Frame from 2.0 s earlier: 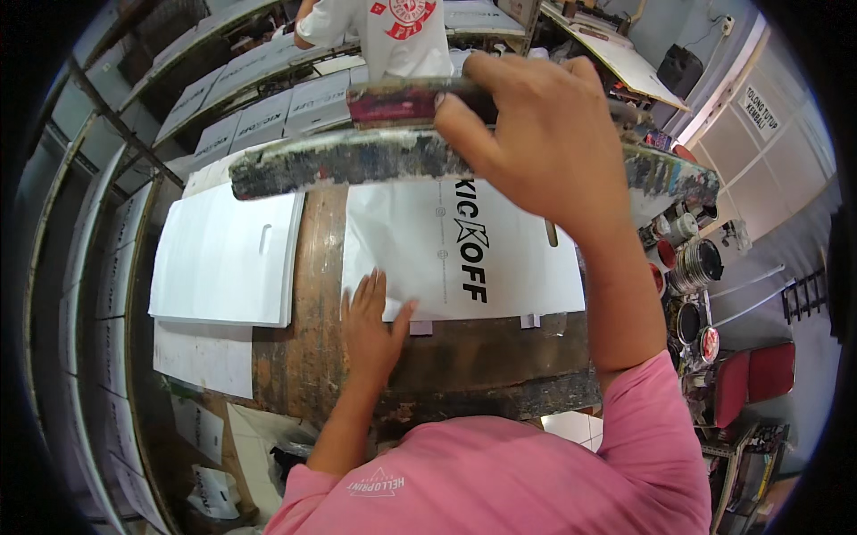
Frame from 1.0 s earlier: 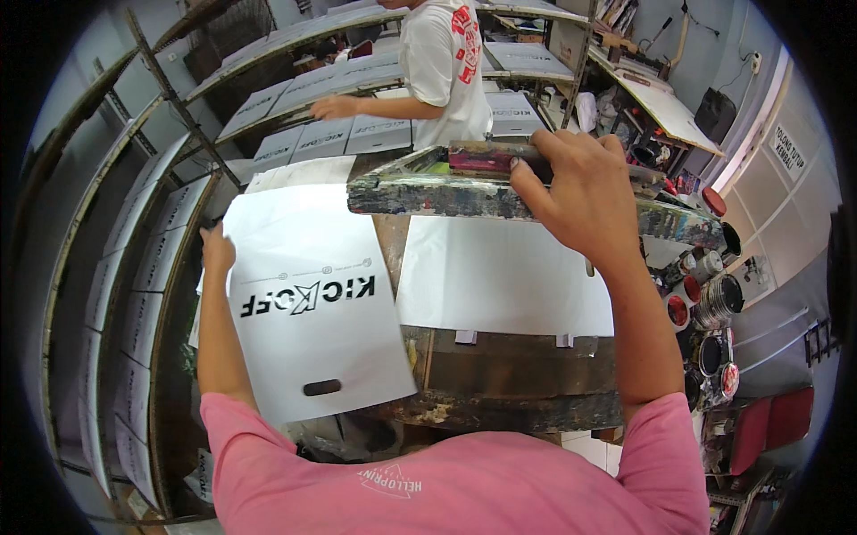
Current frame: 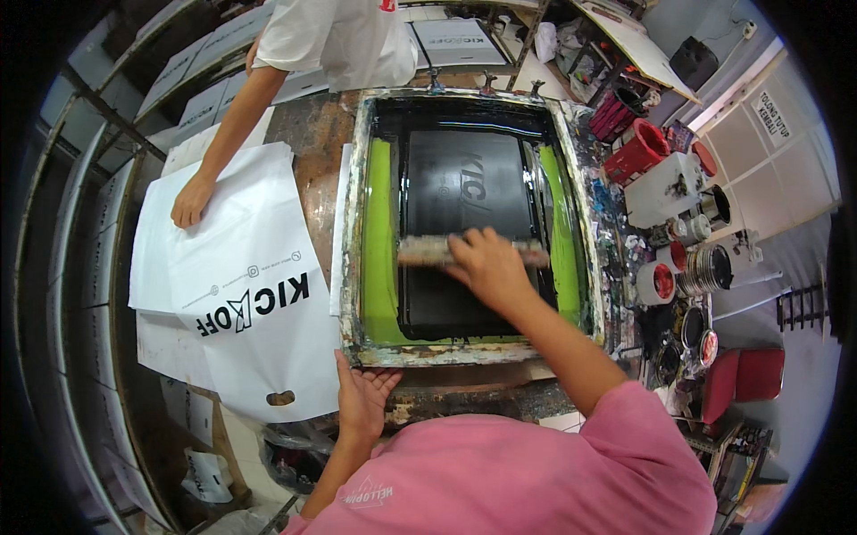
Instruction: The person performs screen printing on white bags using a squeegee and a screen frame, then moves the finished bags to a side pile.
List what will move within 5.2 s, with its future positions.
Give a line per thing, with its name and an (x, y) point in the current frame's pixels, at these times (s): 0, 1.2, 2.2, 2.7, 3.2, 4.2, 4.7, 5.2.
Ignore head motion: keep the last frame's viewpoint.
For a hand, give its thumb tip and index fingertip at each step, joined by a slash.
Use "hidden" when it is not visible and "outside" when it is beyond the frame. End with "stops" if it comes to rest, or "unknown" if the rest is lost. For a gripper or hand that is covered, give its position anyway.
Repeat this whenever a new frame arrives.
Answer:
wooden squeegee: (473, 253) (525, 305) (570, 100) (560, 123) (577, 142) (465, 139) (480, 323) (497, 309)
screen printing frame: (469, 225) (509, 241) (502, 153) (488, 170) (525, 173) (463, 225) (469, 227) (479, 244)
white KICKOFF bag: (339, 234) hidden (485, 232) (337, 252) (232, 248) stops
white KICKOFF bag: hidden hidden (341, 232) (341, 232) (341, 232) (341, 232) (341, 232) (413, 240)
left hand: (332, 350)/(372, 351) (273, 369)/(340, 323) (393, 242)/(371, 218) (210, 272)/(197, 251) (290, 233)/(257, 196) (334, 356)/(378, 353) (341, 349)/(383, 341) (298, 365)/(371, 337)
right hand: (452, 269)/(458, 245) (482, 312)/(510, 280) (540, 96)/(566, 71) (534, 125)/(577, 121) (544, 146)/(581, 100) (435, 147)/(444, 131) (456, 343)/(457, 313) (462, 327)/(479, 301)

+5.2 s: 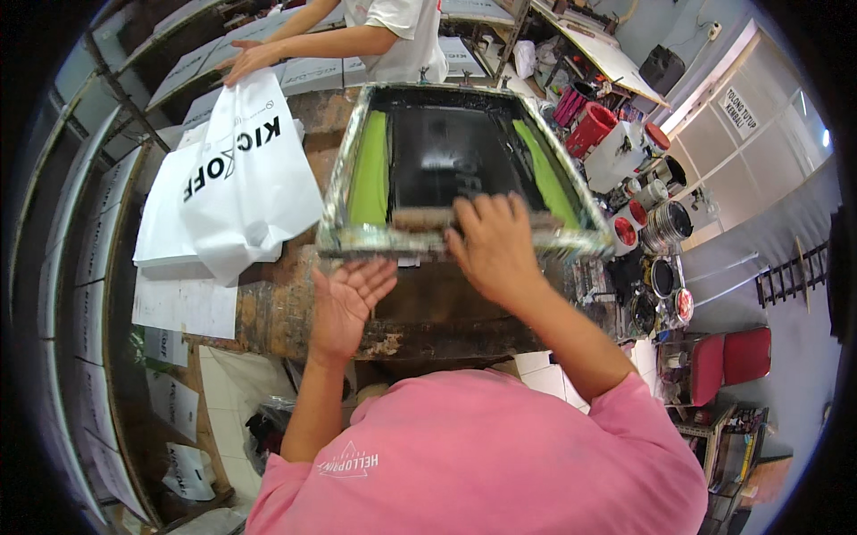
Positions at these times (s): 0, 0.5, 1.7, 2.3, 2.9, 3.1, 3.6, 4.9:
wooden squeegee: (475, 219) (487, 76) (475, 47) (480, 229) (456, 195) (453, 129) (471, 243) (497, 32)
screen printing frame: (458, 167) (465, 101) (442, 74) (461, 162) (451, 188) (452, 182) (457, 177) (455, 65)
white KICKOFF bag: (405, 192) (446, 208) (271, 228) (249, 202) stops
white KICKOFF bag: hidden hidden (343, 187) (343, 187) (343, 187) (343, 187) (343, 187) (449, 177)
left hand: (306, 267)/(370, 258) (419, 276)/(373, 240) (166, 225)/(156, 198) (307, 264)/(351, 258) (321, 296)/(355, 302) (325, 295)/(355, 301) (334, 290)/(360, 291) (393, 191)/(371, 172)
right hand: (447, 236)/(460, 214) (462, 75)/(486, 77) (459, 45)/(486, 46) (458, 243)/(465, 217) (440, 208)/(441, 186) (433, 138)/(442, 129) (444, 249)/(457, 237) (474, 21)/(501, 25)

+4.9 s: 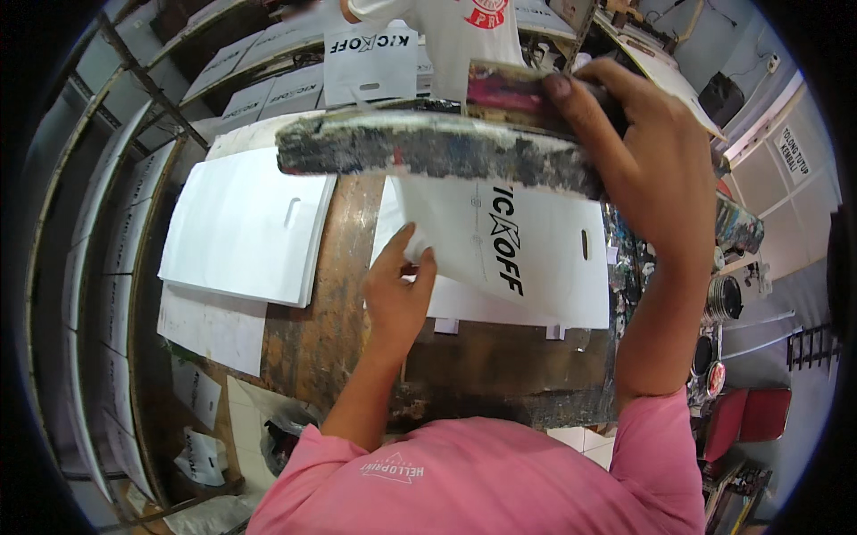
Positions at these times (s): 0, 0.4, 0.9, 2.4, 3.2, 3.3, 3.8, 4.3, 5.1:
wooden squeegee: (587, 102) (580, 129) (568, 205) (507, 325) (561, 256) (564, 238) (568, 205) (572, 179) (578, 166)
screen printing frame: (522, 144) (520, 166) (538, 205) (500, 240) (553, 245) (560, 239) (583, 222) (569, 208) (535, 192)
white KICKOFF bag: (495, 247) (372, 253) (285, 96) (285, 96) (285, 96) (285, 96) hidden hidden hidden
white KICKOFF bag: (469, 308) (469, 308) (469, 308) (469, 308) (469, 308) (500, 296) (490, 274) (502, 245) (310, 224)
left hand: (431, 257)/(407, 229) (252, 268)/(238, 237) (339, 310)/(343, 248) (352, 341)/(400, 337) (354, 314)/(384, 274) (418, 313)/(389, 268) (440, 321)/(396, 287) (421, 240)/(406, 219) (217, 223)/(208, 200)
right hand: (558, 87)/(588, 83) (558, 114)/(589, 113) (526, 216)/(565, 154) (482, 333)/(497, 315) (494, 264)/(536, 243) (487, 248)/(531, 224) (483, 218)/(525, 192) (495, 179)/(536, 161) (536, 163)/(585, 164)

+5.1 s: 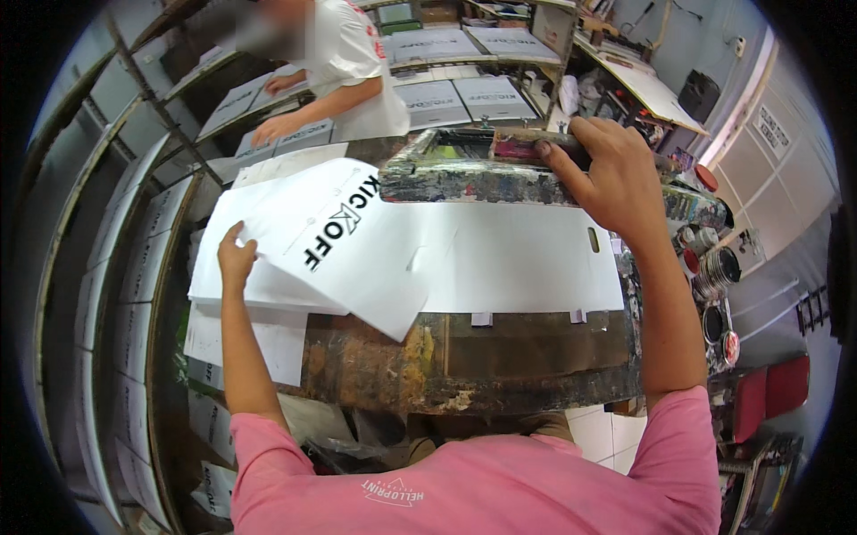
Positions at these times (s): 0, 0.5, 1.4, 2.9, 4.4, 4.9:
wooden squeegee: (576, 151) (574, 157) (532, 319) (565, 281) (586, 133) (587, 139)
screen printing frame: (549, 174) (554, 181) (528, 242) (548, 231) (555, 159) (558, 164)
white KICKOFF bag: (516, 257) (516, 257) (516, 257) hidden (436, 255) (250, 168)
left hand: (251, 242)/(240, 222) (314, 234)/(295, 220) (388, 333)/(435, 338) (354, 362)/(426, 314) (314, 269)/(309, 254) (216, 270)/(194, 262)
right hand: (548, 151)/(580, 151) (542, 156)/(577, 153) (510, 331)/(516, 312) (535, 293)/(552, 275) (556, 126)/(585, 128) (548, 129)/(575, 124)

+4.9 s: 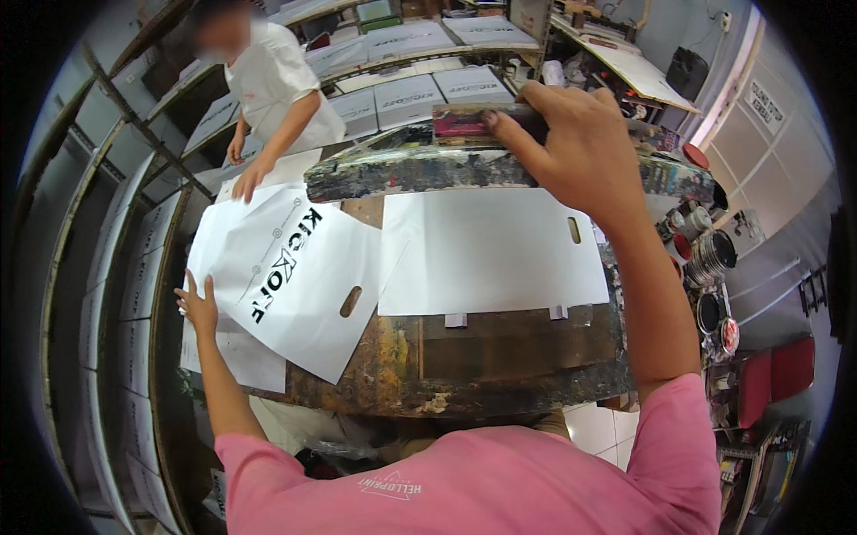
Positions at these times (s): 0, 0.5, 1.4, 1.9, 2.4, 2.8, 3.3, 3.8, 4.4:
wooden squeegee: (540, 127) (527, 287) (498, 249) (513, 309) (535, 170) (522, 113) (527, 101) (526, 104) (526, 149)
screen printing frame: (509, 158) (498, 233) (491, 241) (499, 241) (508, 186) (500, 150) (501, 146) (497, 144) (497, 172)
white KICKOFF bag: (489, 251) (489, 251) (489, 251) (489, 251) (489, 251) (489, 249) (493, 241) (401, 268) (283, 269)
left hand: (201, 284)/(181, 277) (363, 339)/(411, 332) (372, 348)/(409, 348) (365, 345)/(415, 340) (439, 320)/(402, 276) (449, 325)/(403, 294) (429, 260)/(407, 240) (285, 295)/(271, 265) (381, 293)/(380, 239)
right hand: (492, 121)/(528, 112) (524, 293)/(512, 272) (480, 262)/(489, 245) (491, 320)/(508, 302) (497, 181)/(529, 168) (493, 115)/(528, 105) (496, 103)/(527, 91) (497, 103)/(532, 99) (505, 163)/(530, 98)

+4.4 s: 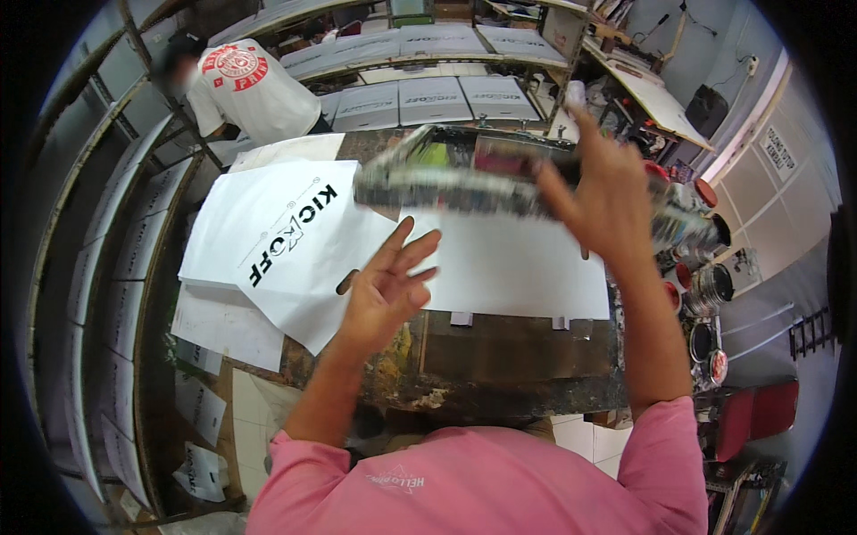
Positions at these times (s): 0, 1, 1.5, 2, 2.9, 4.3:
wooden squeegee: (562, 163) (511, 205) (523, 304) (567, 225) (578, 96) (525, 236)
screen printing frame: (533, 181) (505, 242) (510, 239) (544, 214) (561, 130) (514, 243)
white KICKOFF bag: (509, 265) (509, 265) (509, 265) (509, 265) (518, 226) (318, 252)
left hand: (404, 280)/(407, 229) (369, 345)/(415, 354) (374, 339)/(425, 339) (371, 308)/(420, 262) (428, 252)/(415, 229) (380, 333)/(413, 338)
right hand: (542, 173)/(572, 117) (489, 214)/(498, 201) (499, 308)/(513, 296) (534, 234)/(558, 219) (542, 85)/(570, 84) (520, 248)/(511, 228)

